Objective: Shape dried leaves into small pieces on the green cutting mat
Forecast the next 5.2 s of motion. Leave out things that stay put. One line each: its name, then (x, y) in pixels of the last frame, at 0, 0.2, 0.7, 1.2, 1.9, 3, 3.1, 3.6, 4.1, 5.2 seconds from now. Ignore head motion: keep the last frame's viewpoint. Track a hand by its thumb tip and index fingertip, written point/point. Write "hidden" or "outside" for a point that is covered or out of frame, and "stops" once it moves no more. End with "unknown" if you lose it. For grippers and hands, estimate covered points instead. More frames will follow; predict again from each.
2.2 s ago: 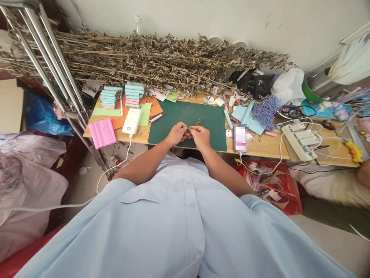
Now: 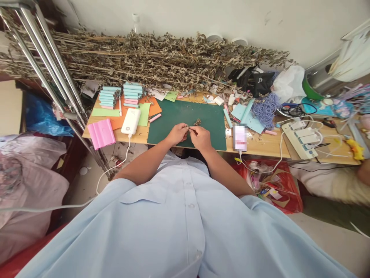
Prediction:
right hand: (190, 131)/(188, 130) (191, 129)/(190, 129) (191, 130)/(188, 128) (198, 126)/(197, 126) (201, 128)/(198, 125) (191, 130)/(188, 128) (191, 130)/(187, 130) (199, 128)/(195, 126) (195, 128)/(194, 126) (187, 131)/(184, 129)

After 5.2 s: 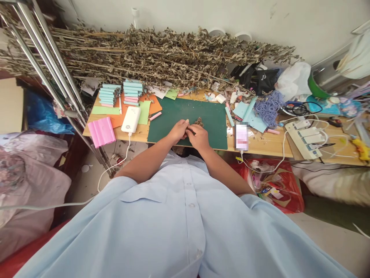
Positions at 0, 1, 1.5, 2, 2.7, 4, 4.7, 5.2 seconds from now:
left hand: (189, 120)/(189, 126) (190, 125)/(189, 128) (189, 122)/(188, 127) (188, 130)/(190, 127) (190, 128)/(191, 128) (190, 127)/(190, 127) stops

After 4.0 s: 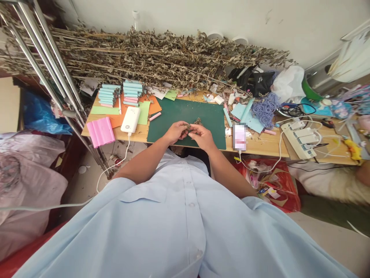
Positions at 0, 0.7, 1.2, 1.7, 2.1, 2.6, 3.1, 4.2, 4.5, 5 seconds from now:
right hand: (189, 135)/(188, 128) (189, 126)/(188, 126) (189, 127)/(187, 127) (190, 128)/(187, 129) (190, 126)/(188, 126) (189, 126)/(187, 128) (188, 129)/(185, 127) (189, 128)/(186, 128) stops

